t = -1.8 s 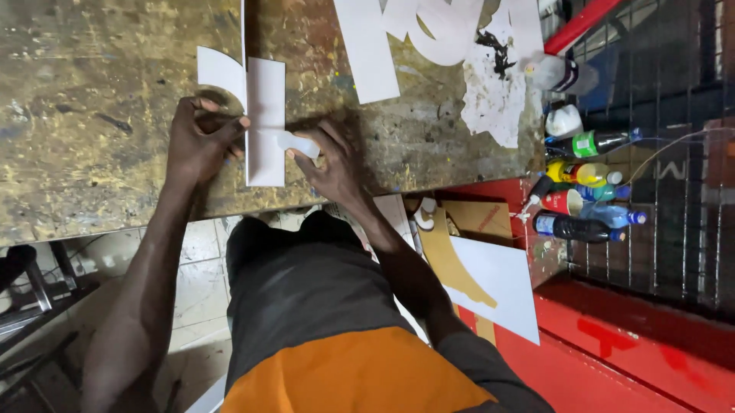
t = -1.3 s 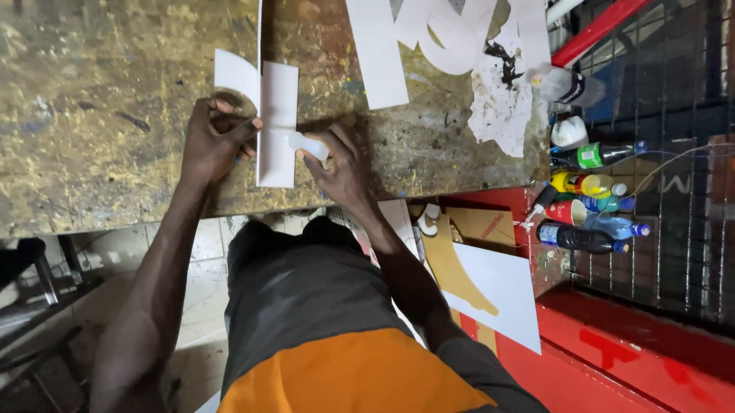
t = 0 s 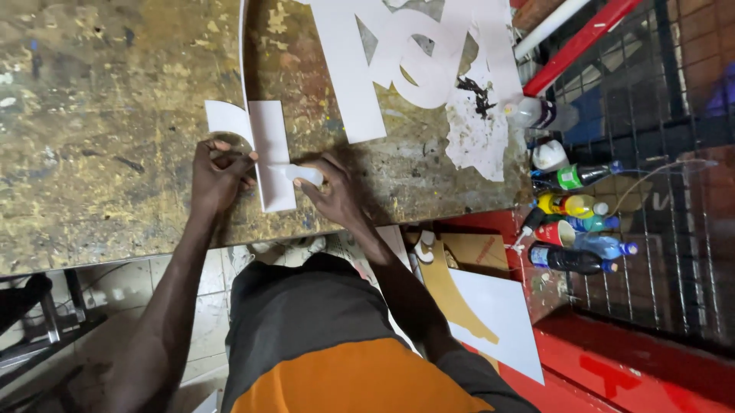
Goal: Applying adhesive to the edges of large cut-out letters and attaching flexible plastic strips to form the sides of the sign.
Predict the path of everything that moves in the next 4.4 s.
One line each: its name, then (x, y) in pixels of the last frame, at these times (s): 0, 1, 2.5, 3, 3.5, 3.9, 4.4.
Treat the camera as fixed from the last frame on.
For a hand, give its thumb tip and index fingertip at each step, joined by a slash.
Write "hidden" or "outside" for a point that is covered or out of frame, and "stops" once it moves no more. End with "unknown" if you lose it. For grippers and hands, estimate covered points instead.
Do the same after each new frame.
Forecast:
small white glue squeeze bottle: (304, 174) (335, 138) (396, 116) stops
long flexible white plastic strip: (246, 98) (248, 87) (249, 98) (276, 72) (281, 43) (287, 54) (290, 92)
white cut-out letter r: (268, 143) (274, 135) (278, 134) (294, 144) (305, 144) (315, 137) (313, 132)
left hand: (254, 151)/(225, 148) (260, 142)/(228, 139) (262, 140)/(233, 137) (279, 145)/(254, 135) (292, 147)/(269, 140) (306, 143)/(280, 135) (305, 144)/(279, 137)
right hand: (293, 176)/(295, 165) (324, 149)/(328, 127) (304, 169)/(303, 157) (300, 186)/(301, 174) (318, 178)/(324, 165) (328, 163)/(330, 154) (307, 158)/(314, 151)

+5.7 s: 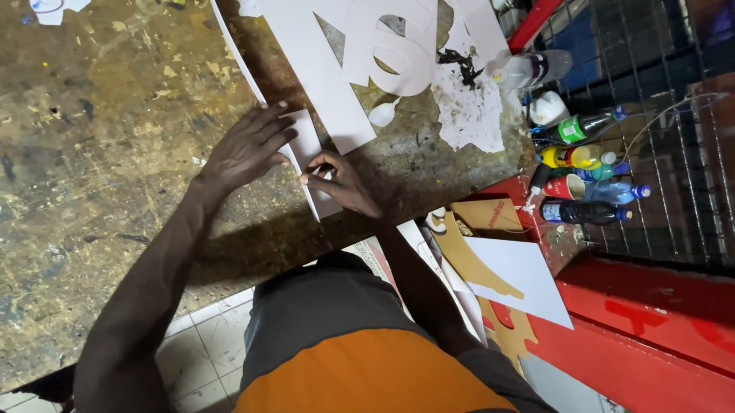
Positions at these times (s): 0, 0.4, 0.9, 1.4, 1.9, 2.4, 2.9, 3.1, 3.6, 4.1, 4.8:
long flexible white plastic strip: (260, 98) (262, 102) (255, 102) (246, 106) (243, 111) (242, 110) (234, 116) (235, 119) (234, 121) (233, 124) (244, 113)
left hand: (294, 165)/(296, 132) (292, 160)/(291, 146) (290, 161)/(282, 142) (292, 164)/(284, 143) (283, 156)/(274, 146) (286, 152)/(276, 149) (281, 157)/(278, 153) (280, 156)/(277, 155) (283, 157)/(282, 154) (286, 156)/(281, 156) (287, 152)/(290, 152)
right hand: (300, 179)/(304, 170) (301, 182)/(304, 174) (300, 180)/(304, 181) (299, 178)/(303, 180) (302, 179)/(307, 182) (301, 178)/(309, 182) (303, 179)/(310, 184) (304, 176)/(309, 183) (302, 178)/(306, 181) (304, 177)/(305, 178) (316, 177)/(314, 185)

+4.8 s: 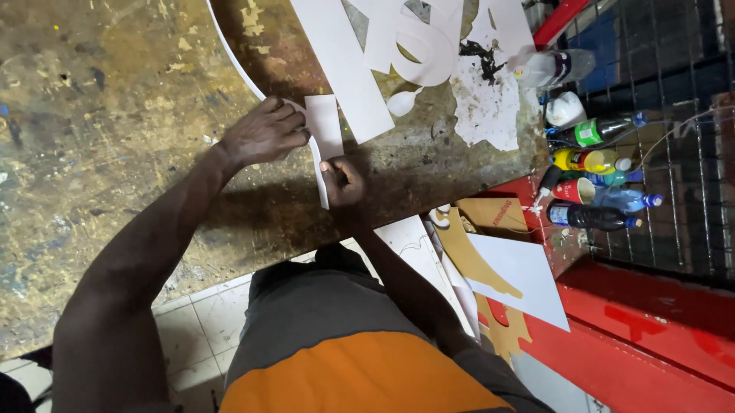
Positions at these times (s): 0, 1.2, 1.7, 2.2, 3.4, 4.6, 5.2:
long flexible white plastic strip: (257, 93) (242, 84) (241, 97) (242, 102) (245, 105) stops
left hand: (299, 136)/(302, 136) (277, 117)/(279, 96) (297, 132)/(297, 128) stops
right hand: (326, 163)/(324, 171) (322, 158)/(314, 141) (321, 158)/(312, 139) (321, 159)/(309, 140) (320, 158)/(313, 136) stops

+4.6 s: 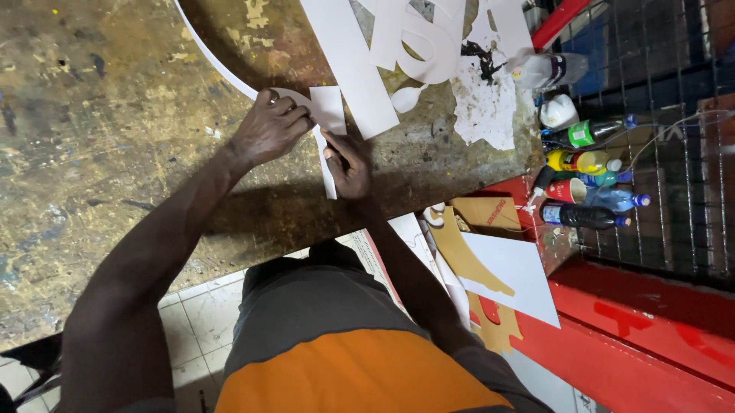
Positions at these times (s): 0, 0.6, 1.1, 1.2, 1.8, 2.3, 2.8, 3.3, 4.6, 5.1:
small white glue squeeze bottle: (405, 99) (405, 99) (405, 99) (405, 99) (405, 99) (412, 101) (381, 123) (369, 125) (364, 125) (363, 120)
right hand: (328, 149)/(322, 126) (332, 150)/(323, 127) (332, 149)/(322, 125) (333, 150)/(324, 126) (391, 130)/(406, 124) (406, 107)/(414, 86) (376, 128)/(379, 109) (362, 129)/(361, 116) (357, 128)/(356, 115) (356, 126)/(358, 112)

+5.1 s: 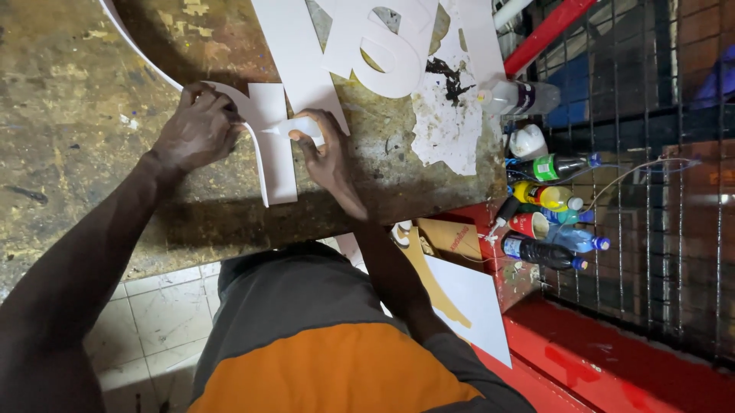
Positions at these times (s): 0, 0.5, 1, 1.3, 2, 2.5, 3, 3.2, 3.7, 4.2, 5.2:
small white glue squeeze bottle: (300, 127) (300, 129) (302, 141) (308, 142) (311, 85) (306, 83) stops
long flexible white plastic strip: (180, 88) (182, 88) (181, 88) (179, 89) (179, 88) (177, 86) (174, 80) (175, 73) (156, 85) (154, 87) (163, 84)
white cut-out letter r: (271, 127) (273, 127) (272, 127) (272, 126) (273, 125) (266, 113) (259, 110) (259, 109) (261, 111) (260, 110) (266, 111)
left hand: (241, 127)/(236, 123) (240, 126)/(237, 121) (240, 126)/(236, 122) (242, 125)/(235, 122) (240, 124)/(235, 120) (240, 124)/(233, 120) (224, 115)/(234, 104) (218, 110)/(218, 90) (216, 121)/(228, 110) (218, 124)/(231, 110) (231, 127)/(236, 107)
right hand: (291, 133)/(295, 118) (292, 132)/(297, 119) (296, 146)/(301, 133) (306, 145)/(309, 133) (303, 99)/(320, 70) (254, 130)/(259, 130) (247, 127)/(254, 138) (246, 128)/(256, 138) (246, 128)/(258, 141) (242, 128)/(263, 147) (252, 128)/(255, 134)

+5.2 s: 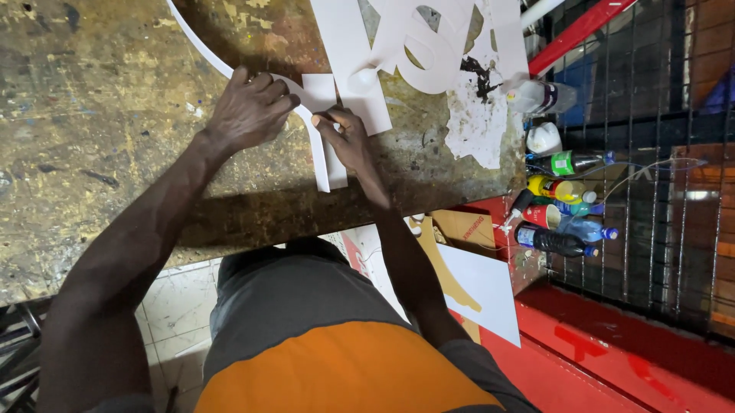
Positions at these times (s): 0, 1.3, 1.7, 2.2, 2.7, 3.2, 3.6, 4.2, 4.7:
long flexible white plastic strip: (230, 73) (232, 79) (231, 76) (230, 76) (232, 76) (232, 74) (232, 65) (199, 97) (213, 98)
left hand: (285, 116)/(292, 97) (295, 110)/(297, 97) (290, 106)/(293, 98) (292, 118)/(293, 97) (295, 110)/(284, 100) (294, 110)/(289, 96) (264, 95)/(260, 70) (277, 109)/(273, 102) (285, 102)/(285, 103)
right hand: (314, 119)/(311, 124) (318, 118)/(321, 123) (318, 118)/(324, 126) (317, 119)/(319, 126) (316, 116)/(320, 125) (310, 107)/(336, 121) (310, 105)/(330, 122) (311, 108)/(320, 126) (313, 110)/(321, 128)

